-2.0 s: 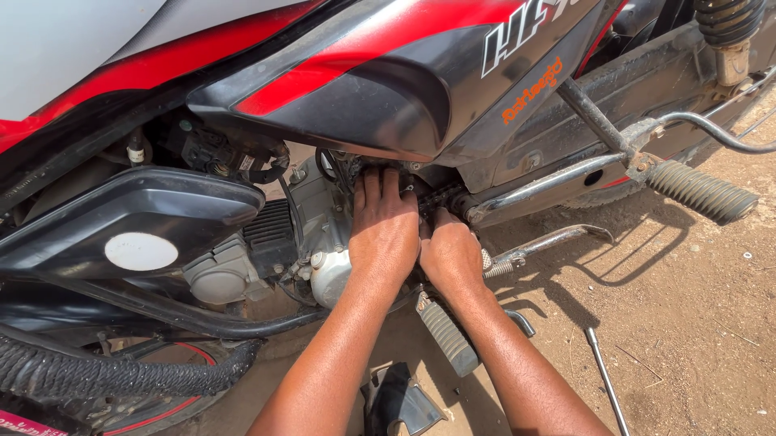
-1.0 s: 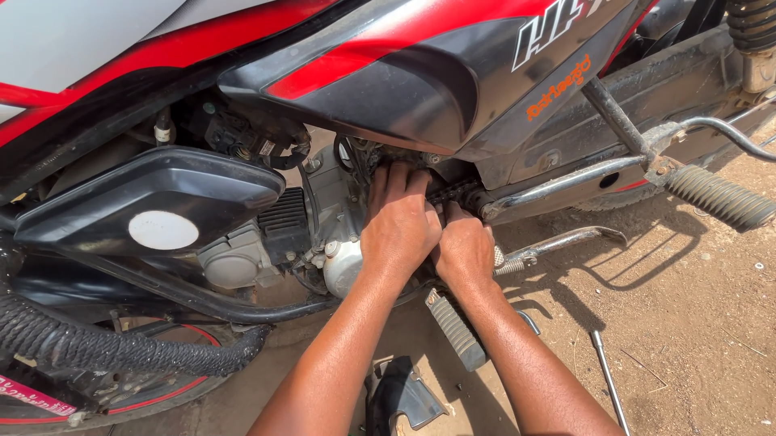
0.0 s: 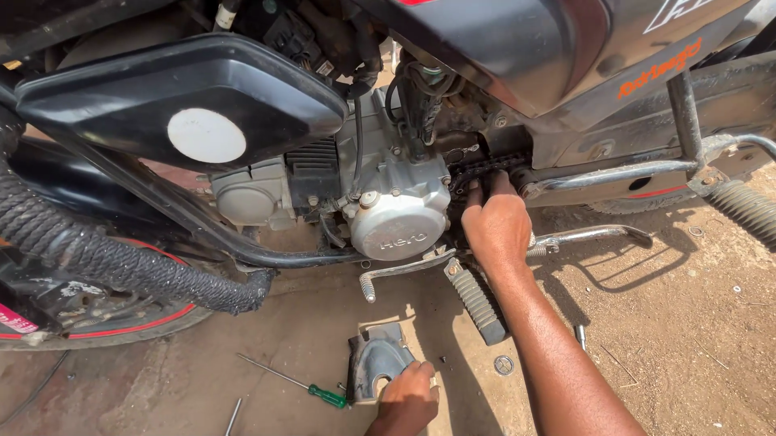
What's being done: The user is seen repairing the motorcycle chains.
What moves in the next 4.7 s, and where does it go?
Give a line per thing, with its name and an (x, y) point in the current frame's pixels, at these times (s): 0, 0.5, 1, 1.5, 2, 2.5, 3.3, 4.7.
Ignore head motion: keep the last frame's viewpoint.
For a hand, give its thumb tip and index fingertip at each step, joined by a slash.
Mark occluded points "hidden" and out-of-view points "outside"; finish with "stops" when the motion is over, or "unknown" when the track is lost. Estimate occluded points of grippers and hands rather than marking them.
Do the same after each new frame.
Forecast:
small metal bolt: hidden hidden hidden (431, 322) (486, 242) hidden hidden hidden
left hand: (434, 390)/(429, 375) (454, 371)/(450, 366) (456, 365)/(450, 359) (409, 318)/(425, 321) (387, 303)/(395, 281) (169, 199)/(135, 155) (163, 182)/(129, 146) (160, 178)/(130, 146)
right hand: (476, 184)/(487, 185) (474, 182)/(481, 186) (484, 186)/(489, 187) (444, 338)/(441, 316) (482, 248)/(487, 238) (468, 209)/(479, 201) (464, 203)/(476, 203) (465, 203)/(475, 210)

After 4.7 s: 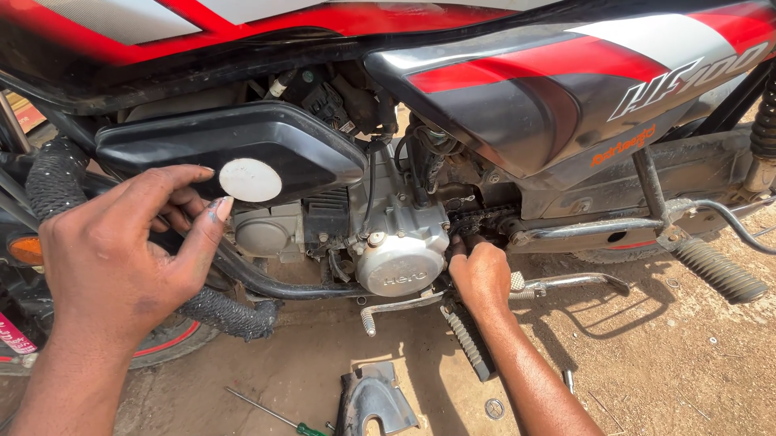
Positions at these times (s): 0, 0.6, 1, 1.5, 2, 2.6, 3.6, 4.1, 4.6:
metal T-handle socket wrench: (569, 381) (569, 381) (569, 381) (569, 381) (572, 427) (622, 385) (503, 319) stops
left hand: (220, 202)/(201, 177) (222, 200)/(206, 170) (218, 198)/(203, 173) (224, 158)/(214, 143) (608, 403)/(594, 366) (637, 394)/(627, 403) (501, 321)/(507, 307) (506, 311)/(517, 316) (507, 311)/(514, 315)
right hand: (457, 239)/(465, 246) (456, 236)/(464, 241) (455, 238)/(464, 242) (600, 378)/(600, 384) outside outside/(635, 427) (525, 390)/(533, 378) unknown

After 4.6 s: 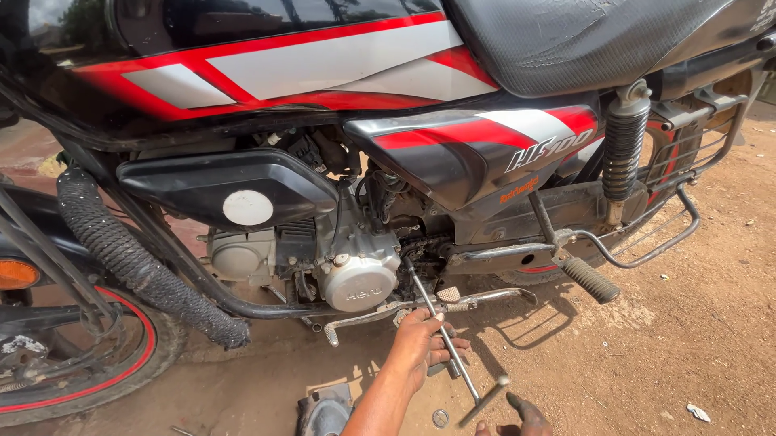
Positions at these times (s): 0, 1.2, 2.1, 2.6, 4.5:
metal T-handle socket wrench: (443, 332) (455, 337) (445, 329) (459, 323) (467, 328)
left hand: (440, 314)/(445, 317) (446, 316)/(452, 321) (447, 319)/(454, 324) (458, 318)/(465, 316) (461, 309)/(469, 319)

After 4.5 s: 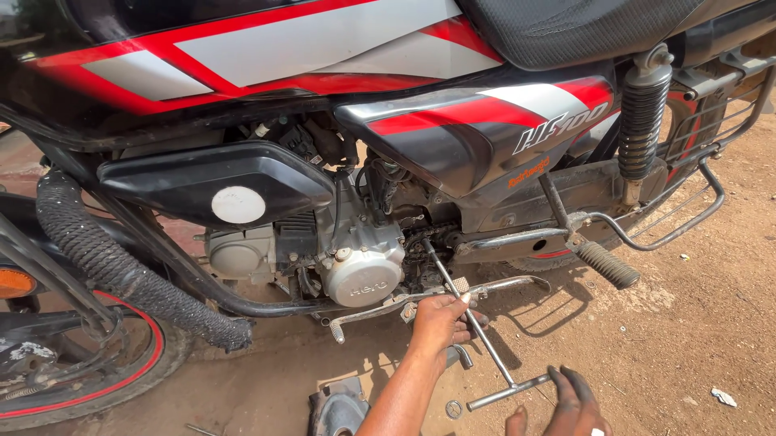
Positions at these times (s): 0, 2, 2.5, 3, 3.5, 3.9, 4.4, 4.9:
metal T-handle socket wrench: (470, 317) hidden hidden hidden hidden hidden (452, 420) (452, 420)
left hand: (465, 295)/(474, 306) (468, 366)/(450, 371) unknown
right hand: (524, 390)/(551, 377) (506, 319)/(537, 299) (504, 277)/(509, 273) (584, 331)/(604, 334) (524, 385)/(539, 394) (517, 413)/(532, 406) stops

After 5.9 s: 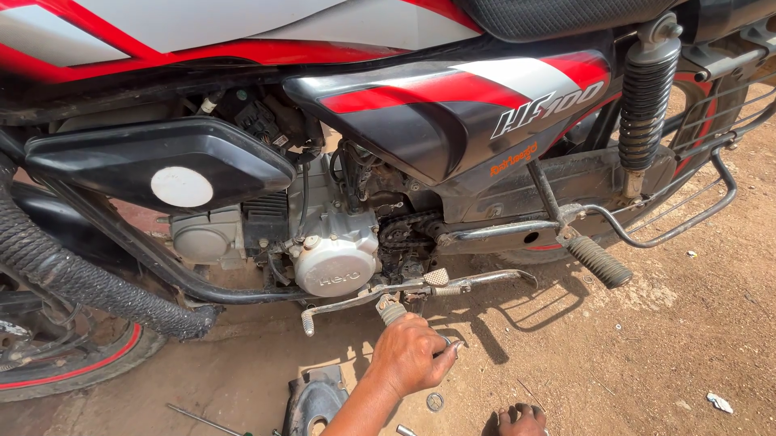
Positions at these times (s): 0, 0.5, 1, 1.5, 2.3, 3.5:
left hand: (454, 349)/(434, 360) (453, 348)/(436, 358) (454, 347)/(437, 357) (454, 347)/(435, 356) (442, 335)/(425, 346) (448, 340)/(429, 346)
right hand: (503, 413)/(523, 408) (502, 413)/(523, 410) (503, 414)/(522, 409) (536, 346)/(542, 348) (499, 271)/(505, 265) (561, 239)/(534, 240)

